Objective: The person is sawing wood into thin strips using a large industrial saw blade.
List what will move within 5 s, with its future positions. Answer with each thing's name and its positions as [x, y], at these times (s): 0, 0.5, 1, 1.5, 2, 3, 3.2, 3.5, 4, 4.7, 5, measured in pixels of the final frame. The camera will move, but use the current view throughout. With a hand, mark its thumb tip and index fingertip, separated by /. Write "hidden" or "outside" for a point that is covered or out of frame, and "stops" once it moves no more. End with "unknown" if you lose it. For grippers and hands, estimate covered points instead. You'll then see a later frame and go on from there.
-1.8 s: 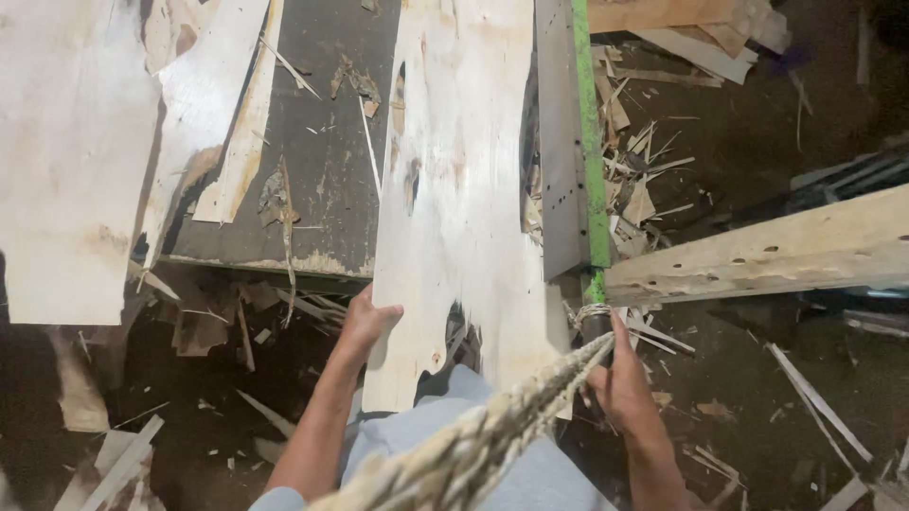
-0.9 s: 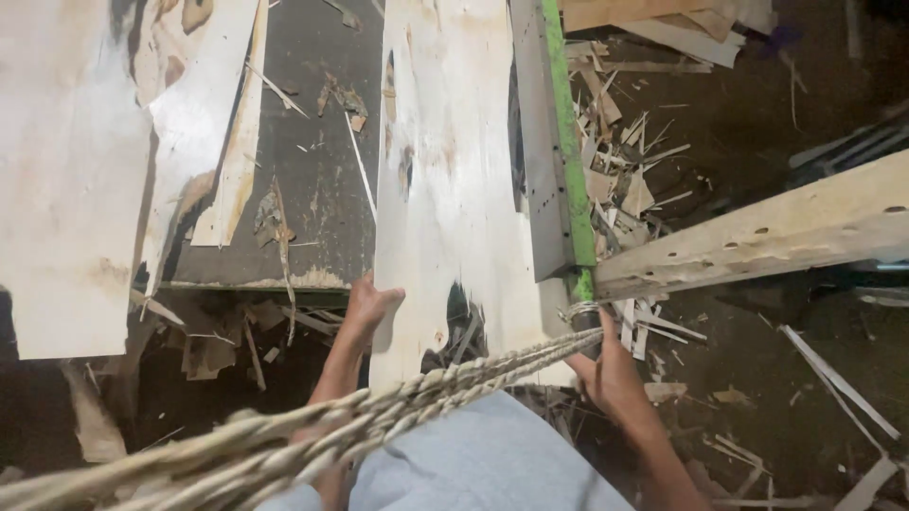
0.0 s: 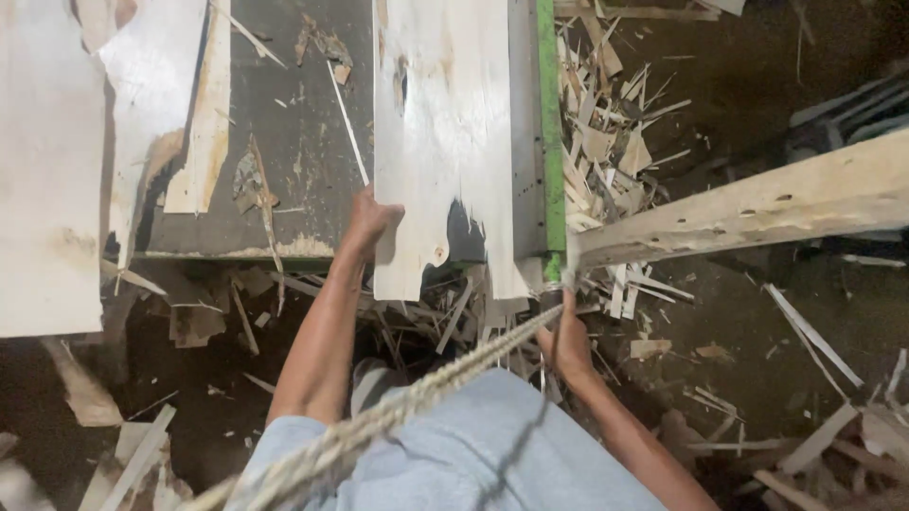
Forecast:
green cutter blade with lever handle: [548, 149] [576, 132] [581, 76] stops
wide knotted veneer sheet: [443, 135] [435, 123] [418, 153] [427, 145] [422, 114] [434, 97] [425, 94] [414, 99] [420, 109] [446, 122] [445, 133]
left hand: [399, 209]/[394, 184] [390, 202]/[379, 178] [368, 229]/[357, 207] [479, 238]/[447, 200] [497, 241]/[454, 194] [483, 227]/[441, 189] [401, 241]/[355, 217] [371, 240]/[333, 224] [468, 171]/[449, 135] [388, 216]/[382, 179] [401, 251]/[398, 218]
right hand: [540, 320]/[562, 282] [564, 318]/[593, 271] [552, 310]/[540, 296] [483, 278]/[490, 257] [496, 269]/[504, 231] [491, 282]/[486, 284] [475, 284]/[471, 275] [469, 293]/[470, 281] [466, 295]/[465, 310] [501, 280]/[508, 261] [513, 299]/[518, 291]

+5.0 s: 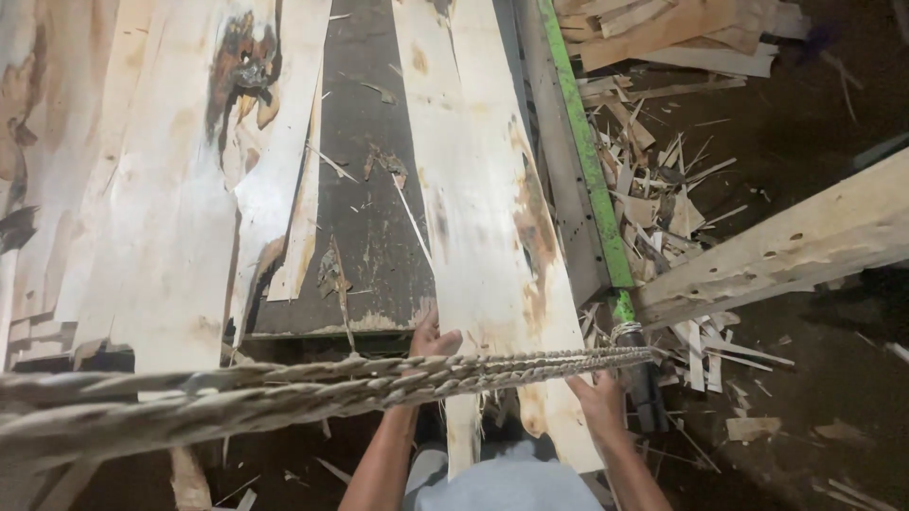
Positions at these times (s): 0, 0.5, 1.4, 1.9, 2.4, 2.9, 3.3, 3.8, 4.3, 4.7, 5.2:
green cutter blade with lever handle: [588, 170] [588, 170] [598, 177] [585, 176] [582, 178] [574, 185] [560, 200] [568, 205] [565, 215] [566, 218] [559, 223]
wide knotted veneer sheet: [490, 227] [497, 235] [536, 244] [541, 237] [528, 223] [523, 223] [518, 224] [523, 223] [524, 225] [529, 228] [569, 332]
left hand: [456, 332]/[453, 302] [462, 353]/[442, 314] [520, 337]/[500, 304] [532, 311]/[512, 284] [527, 299]/[508, 270] [523, 294]/[505, 266] [528, 293]/[511, 266] [532, 292]/[511, 264] [532, 290]/[511, 258] [535, 301]/[512, 261] [539, 302]/[510, 261]
right hand: [569, 376]/[574, 368] [590, 411]/[594, 402] [624, 398]/[641, 347] [609, 397]/[614, 354] [611, 399]/[627, 343] [609, 404]/[629, 345] [587, 395]/[599, 347] [592, 393]/[611, 350] [581, 391]/[598, 355] [593, 397]/[604, 358] [583, 403]/[589, 372]

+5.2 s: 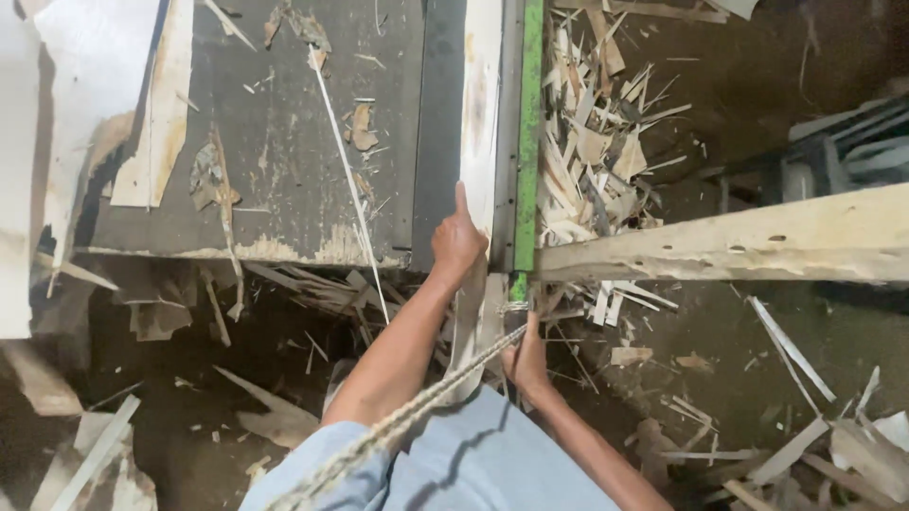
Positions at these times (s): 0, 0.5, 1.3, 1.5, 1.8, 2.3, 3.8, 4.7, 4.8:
green cutter blade with lever handle: [527, 156] [628, 161] [640, 198] [640, 198] [640, 198] [620, 192] [549, 170] [577, 190] [577, 190]
narrow veneer strip: [480, 106] [466, 109] [450, 107] [408, 80] [282, 73] [158, 179] [187, 165] [265, 98] [262, 102]
left hand: [479, 233]/[454, 182] [457, 222]/[446, 205] [464, 172]/[460, 161] [434, 150]/[430, 145] [360, 126]/[347, 89] [250, 160]/[239, 151] [318, 165]/[309, 160] [353, 219]/[344, 207] [357, 225]/[351, 213]
right hand: [509, 341]/[520, 311] [540, 332]/[547, 308] [458, 341]/[455, 334] [478, 333]/[475, 331] [531, 308]/[519, 309] [570, 334]/[573, 295] [515, 332]/[536, 310] [445, 338]/[457, 343] [447, 339]/[451, 333]

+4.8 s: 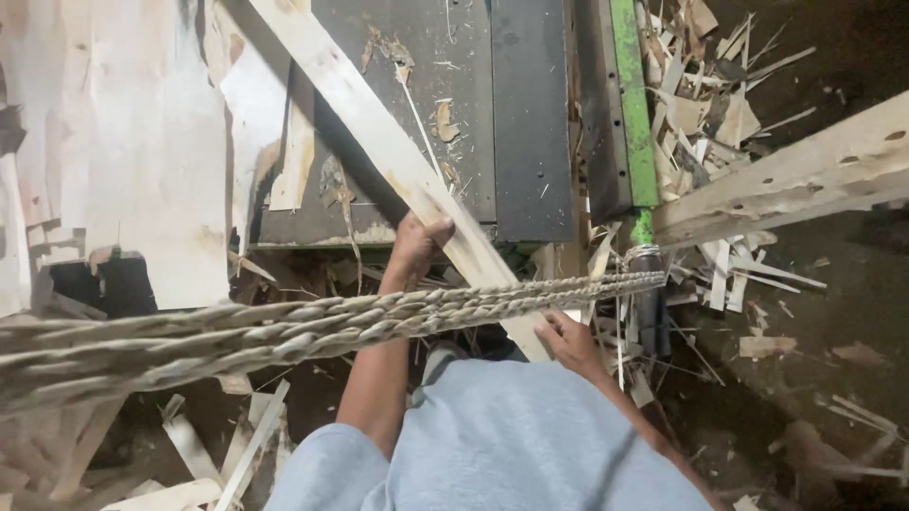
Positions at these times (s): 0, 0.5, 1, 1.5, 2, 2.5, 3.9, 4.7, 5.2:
green cutter blade with lever handle: [632, 114] [632, 114] [632, 114] [632, 114] [669, 120] [696, 101] [660, 147] stops
narrow veneer strip: [369, 125] [369, 146] [305, 150] [284, 196] [348, 184] [423, 170] [399, 250] hidden hidden
left hand: [449, 219]/[444, 210] [454, 210]/[448, 211] [321, 166]/[318, 156] [288, 195]/[270, 177] [393, 179]/[388, 177] [478, 165]/[477, 167] [426, 260]/[423, 259] [140, 399]/[144, 385] outside
right hand: [539, 326]/[543, 322] [578, 317]/[585, 302] [572, 310]/[582, 309] [617, 268]/[619, 256] [655, 307]/[678, 268] [710, 316]/[724, 270] [557, 332]/[560, 323] [208, 443]/[207, 417] [432, 361]/[434, 347]

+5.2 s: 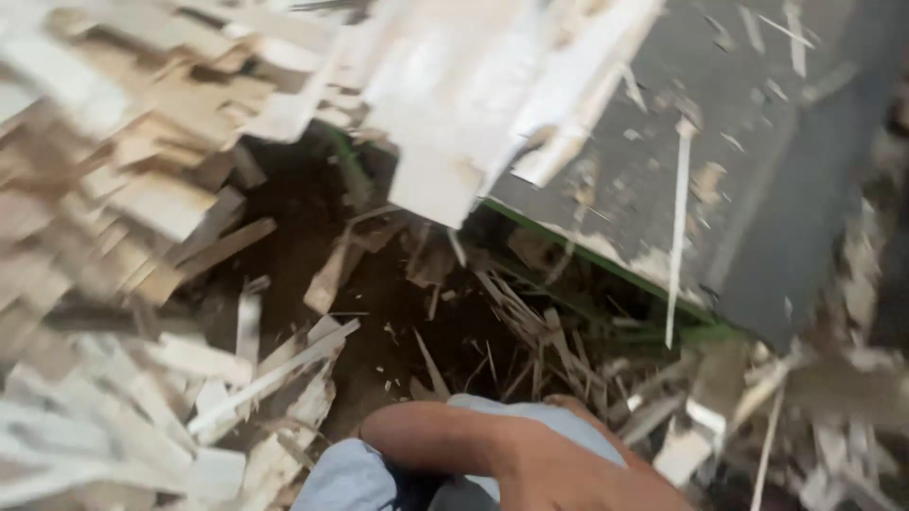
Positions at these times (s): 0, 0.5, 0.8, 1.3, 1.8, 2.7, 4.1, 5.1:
wide knotted veneer sheet: [717, 380] [717, 380] [717, 380] [717, 334] [783, 315] outside outside [765, 229]
left hand: outside outside outside [467, 373]/[461, 379] [525, 355]/[518, 345] [521, 372]/[516, 369] [808, 266]/[822, 271] [642, 367]/[640, 353]
right hand: [538, 388]/[540, 376] [602, 446]/[606, 438] [688, 453]/[706, 452] [640, 400]/[643, 404] [674, 405]/[676, 415] [866, 429]/[863, 428] outside [729, 343]/[721, 334]

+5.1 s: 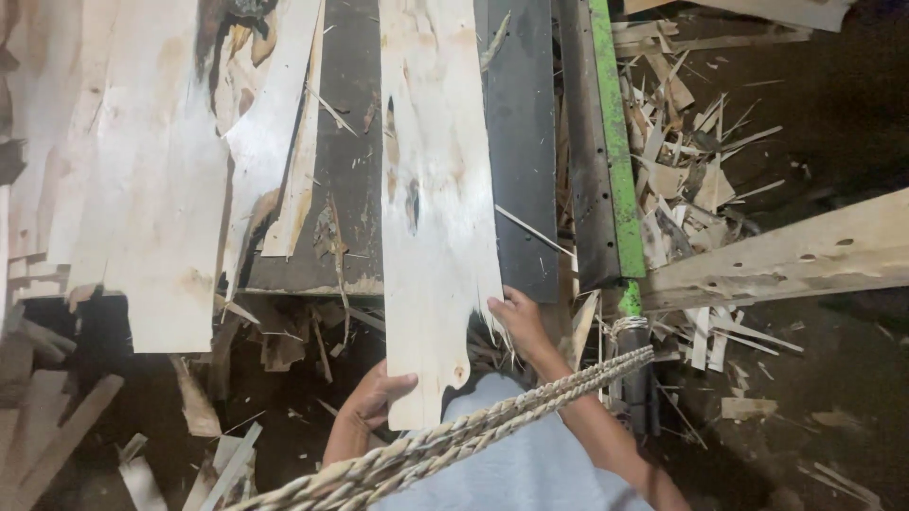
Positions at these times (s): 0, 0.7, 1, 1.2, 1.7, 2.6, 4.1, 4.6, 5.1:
green cutter blade with lever handle: [614, 156] [614, 156] [614, 156] [614, 156] [614, 156] [648, 133] [573, 137] [571, 165] [553, 167]
wide knotted veneer sheet: [438, 199] [468, 152] [453, 155] [462, 165] [528, 180] [549, 194] [542, 199] [542, 191] [540, 184]
left hand: [414, 379]/[423, 356] [442, 216]/[469, 201] [432, 242]/[425, 208] [443, 245]/[433, 201] [490, 261]/[466, 222] [523, 297]/[502, 250] [529, 252]/[510, 211] [525, 245]/[517, 208] [526, 247]/[518, 208]
right hand: [491, 299]/[491, 289] [456, 258]/[467, 228] [485, 311]/[505, 268] [522, 328]/[549, 302] [574, 351]/[581, 346] [642, 379]/[648, 338] [594, 366]/[610, 331] [579, 362]/[593, 338] [572, 364]/[589, 336]

